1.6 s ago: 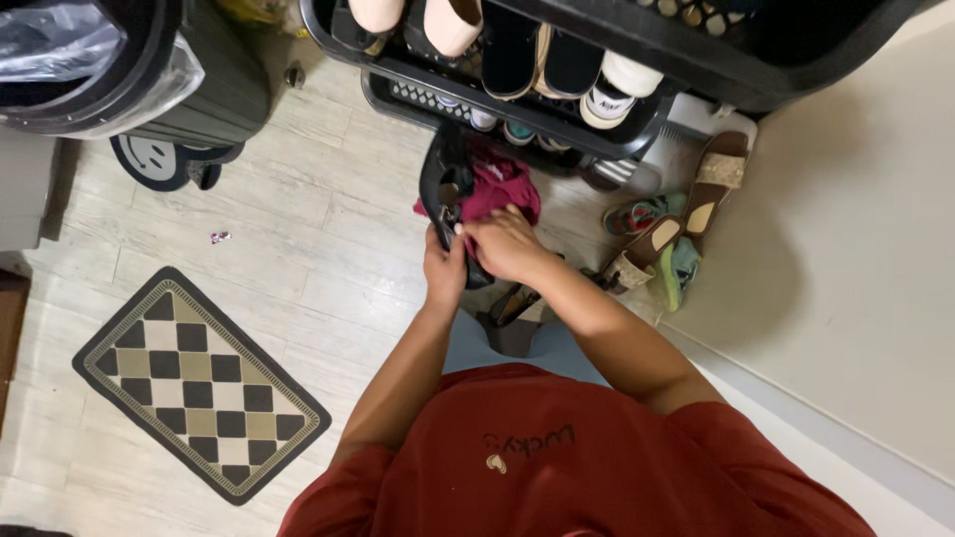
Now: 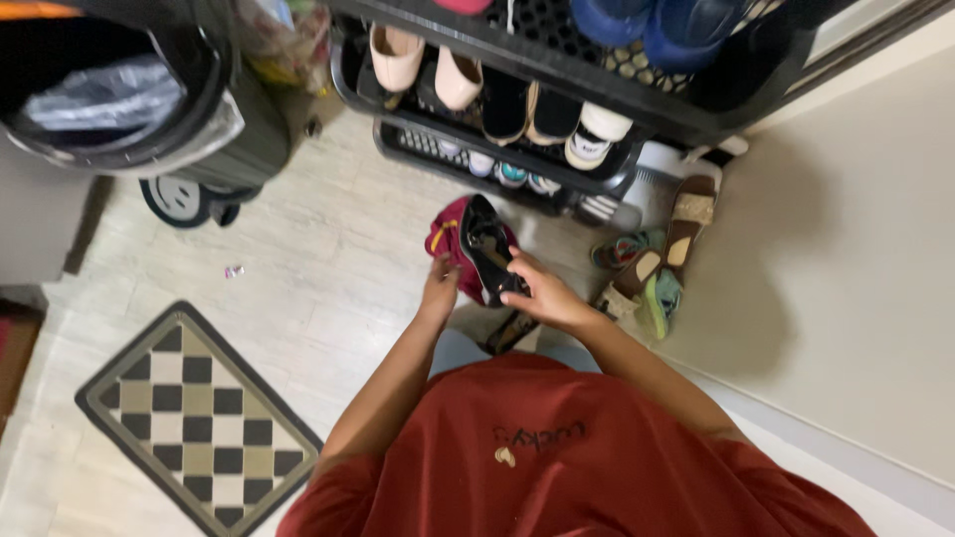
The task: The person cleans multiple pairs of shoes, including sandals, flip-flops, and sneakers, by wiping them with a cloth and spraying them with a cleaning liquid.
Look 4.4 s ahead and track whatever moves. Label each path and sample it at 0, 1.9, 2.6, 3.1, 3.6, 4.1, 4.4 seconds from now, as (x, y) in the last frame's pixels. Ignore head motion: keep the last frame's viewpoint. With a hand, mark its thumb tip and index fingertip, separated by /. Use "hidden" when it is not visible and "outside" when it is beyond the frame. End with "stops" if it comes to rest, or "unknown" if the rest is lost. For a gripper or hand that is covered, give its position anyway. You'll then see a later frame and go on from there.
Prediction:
black patent strap shoe: (512, 331) (512, 331) (512, 331) (518, 236) (425, 222) (400, 236) (417, 248)
maroon cloth with yellow trim: (452, 243) (464, 206) (464, 206) (464, 206) (464, 206) (458, 242) (455, 218)
left hand: (457, 265)/(452, 253) outside (454, 293)/(447, 274) (446, 295)/(439, 289) (417, 277)/(414, 269) (391, 279)/(398, 269) (421, 279)/(418, 261)

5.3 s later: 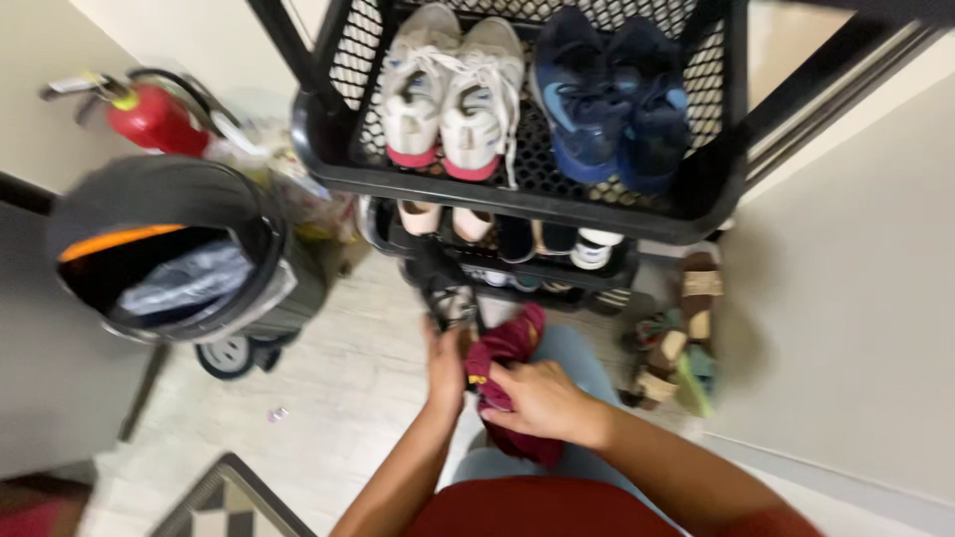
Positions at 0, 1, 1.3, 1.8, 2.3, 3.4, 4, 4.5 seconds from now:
black patent strap shoe: (446, 295) (493, 78) (488, 104) (488, 104) hidden hidden hidden hidden
maroon cloth with yellow trim: (507, 373) (576, 263) (643, 237) (702, 492) outside (721, 408) (703, 386) (676, 411)
left hand: (453, 326)/(434, 306) (420, 163)/(403, 96) (444, 192)/(438, 141) (541, 444)/(570, 407) outside/(666, 521) (633, 390)/(617, 373) (630, 363)/(622, 340) (646, 387)/(645, 371)
right hand: (486, 414)/(488, 370) (526, 183)/(536, 144) (534, 214)/(564, 173) (594, 477)/(609, 457) outside (696, 507)/(705, 498) (692, 435)/(704, 414) (625, 399)/(645, 386)

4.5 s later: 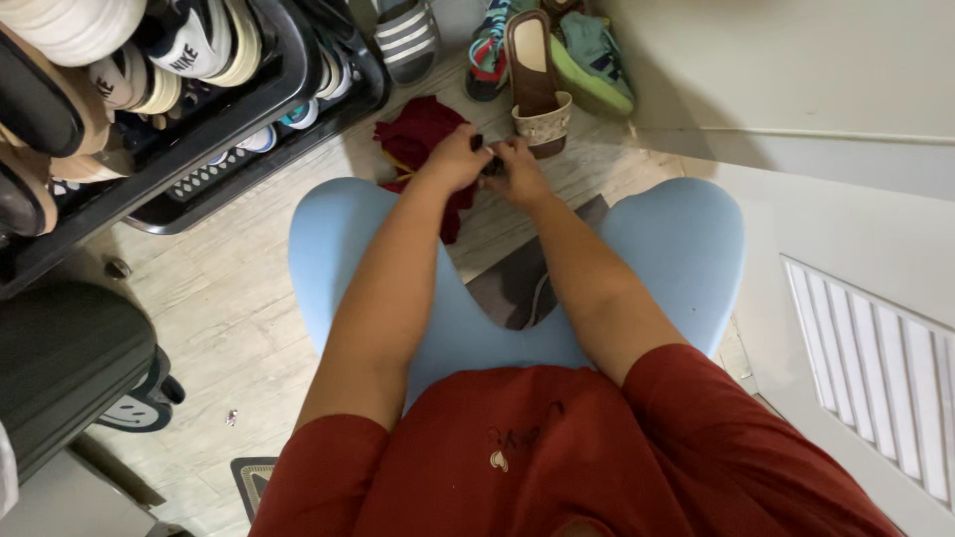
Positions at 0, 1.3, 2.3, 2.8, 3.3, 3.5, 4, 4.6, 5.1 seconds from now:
brown slide sandal with cream strap: (536, 84) (546, 87) (444, 89) (437, 157) (515, 186) (523, 183) stops
small dark spray bottle: (488, 157) (604, 132) (638, 100) (592, 123) (565, 118) (587, 113) (582, 97) (548, 106) (527, 104)
left hand: (485, 144)/(471, 123) (550, 108)/(541, 99) (436, 107)/(423, 100) (427, 154)/(418, 146) (485, 195)/(489, 183) (486, 180)/(486, 150) (508, 189)/(492, 157) (495, 154)/(479, 138) (507, 152)/(486, 130)
right hand: (483, 184)/(489, 142) (609, 140)/(630, 121) (618, 51)/(637, 52) (564, 90)/(585, 80) (526, 83)/(546, 76) (554, 68)/(575, 72) (556, 46)/(575, 45) (498, 79)/(522, 48) (499, 75)/(514, 48)

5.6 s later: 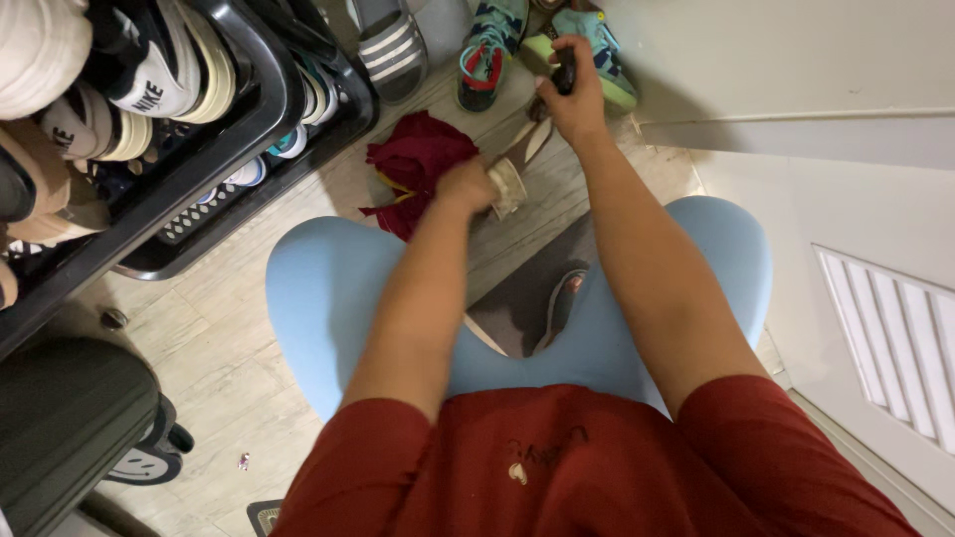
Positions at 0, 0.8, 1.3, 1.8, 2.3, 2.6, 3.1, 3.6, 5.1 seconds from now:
maroon cloth with yellow trim: (416, 167) (416, 167) (416, 167) (445, 216) (412, 131) (436, 139) (446, 110) (462, 182) (446, 151)
brown slide sandal with cream strap: (510, 169) (409, 103) (372, 102) (348, 148) (330, 269) (340, 266) (331, 223) (302, 146) (54, 72)
small dark spray bottle: (557, 84) (525, 111) (525, 111) hidden hidden hidden hidden hidden hidden
left hand: (497, 190)/(488, 169) (377, 91)/(371, 85) (353, 93)/(348, 89) (346, 119)/(347, 120) (357, 246)/(353, 224) (315, 234)/(331, 220) (266, 204)/(295, 190) (372, 188)/(313, 141) (258, 118)/(180, 84)
right hand: (540, 82)/(559, 47) (525, 66)/(547, 35) (434, 232)/(420, 203) (471, 209)/(458, 172) (391, 90)/(391, 49) (427, 128)/(438, 76) (442, 116)/(461, 38) (483, 157)/(476, 95) (465, 165)/(522, 51)

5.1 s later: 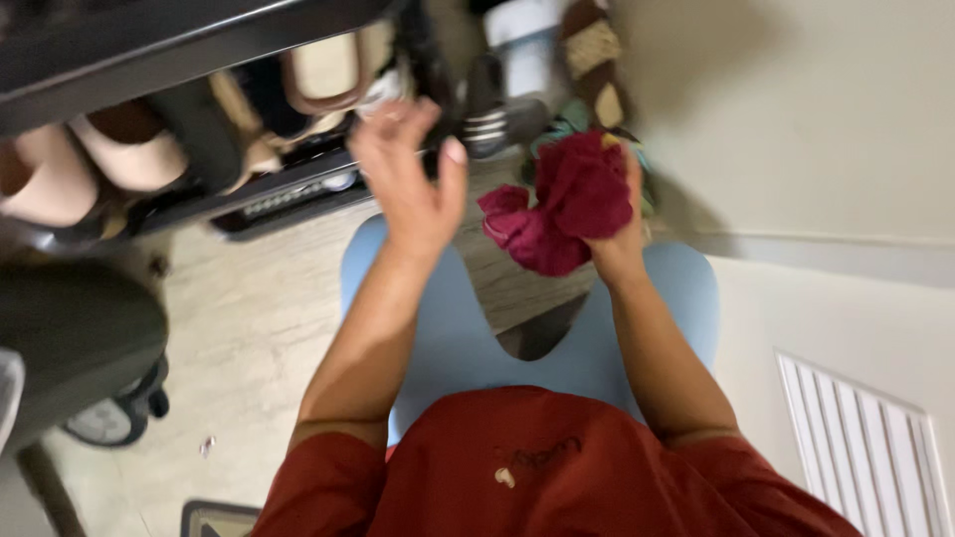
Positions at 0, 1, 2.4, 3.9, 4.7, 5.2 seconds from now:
maroon cloth with yellow trim: (567, 201) (573, 82) (583, 273) (372, 123) (400, 172) (608, 192)
brown slide sandal with cream strap: (594, 63) (594, 63) (572, 184) (307, 183) (270, 155) (362, 68)
left hand: (452, 139)/(417, 102) (544, 241)/(518, 212) (555, 237)/(532, 202) (296, 201)/(278, 171) (227, 152)/(212, 124) (300, 45)/(241, 19)
right hand: (565, 219)/(630, 149) (593, 69)/(580, 67) (595, 288)/(601, 239) (308, 74)/(280, 28) (408, 205)/(409, 217) (632, 178)/(660, 160)

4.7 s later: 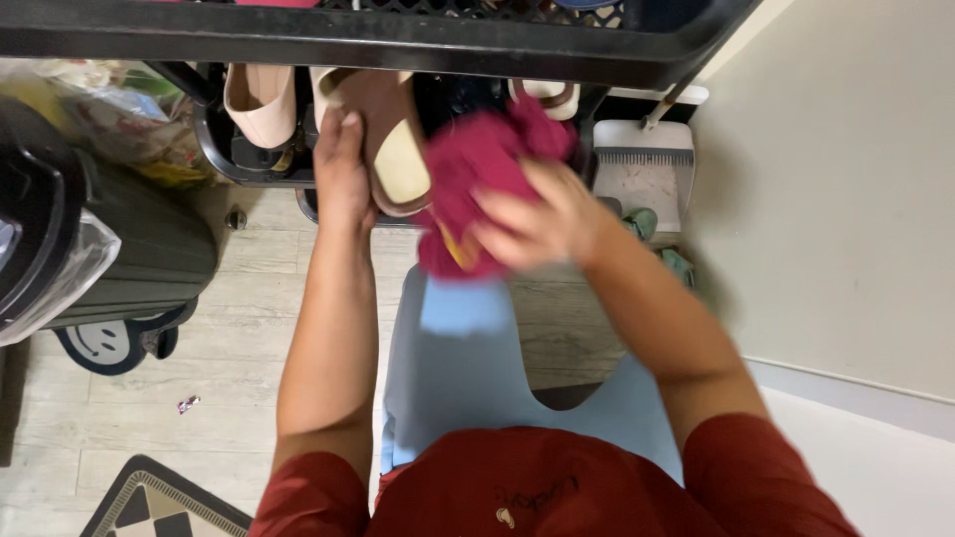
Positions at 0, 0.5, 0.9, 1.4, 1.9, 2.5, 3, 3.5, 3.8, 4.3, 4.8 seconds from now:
maroon cloth with yellow trim: (485, 186) (647, 284) (670, 303) (561, 314) stops
brown slide sandal with cream strap: (382, 134) (483, 104) (471, 87) stops
small dark spray bottle: hidden hidden hidden (643, 290) (650, 283) (631, 302) (631, 315) (639, 308) (652, 326) (643, 335) (643, 309)
left hand: (354, 115)/(353, 91) (449, 66)/(416, 29) (606, 243)/(611, 211) (573, 289)/(566, 268) (585, 296)/(581, 268) (593, 298)/(588, 271) (593, 299)/(588, 272) (593, 299)/(587, 274) (597, 301)/(592, 274) stops
right hand: (480, 213)/(480, 219) (675, 279)/(705, 274) (711, 290)/(728, 279) (626, 295)/(651, 279) (634, 274)/(669, 261) (639, 279)/(636, 272) (627, 274)/(628, 284) (651, 271)/(655, 282) (681, 294)/(685, 305) (682, 313)/(676, 322) (658, 270)/(658, 281)

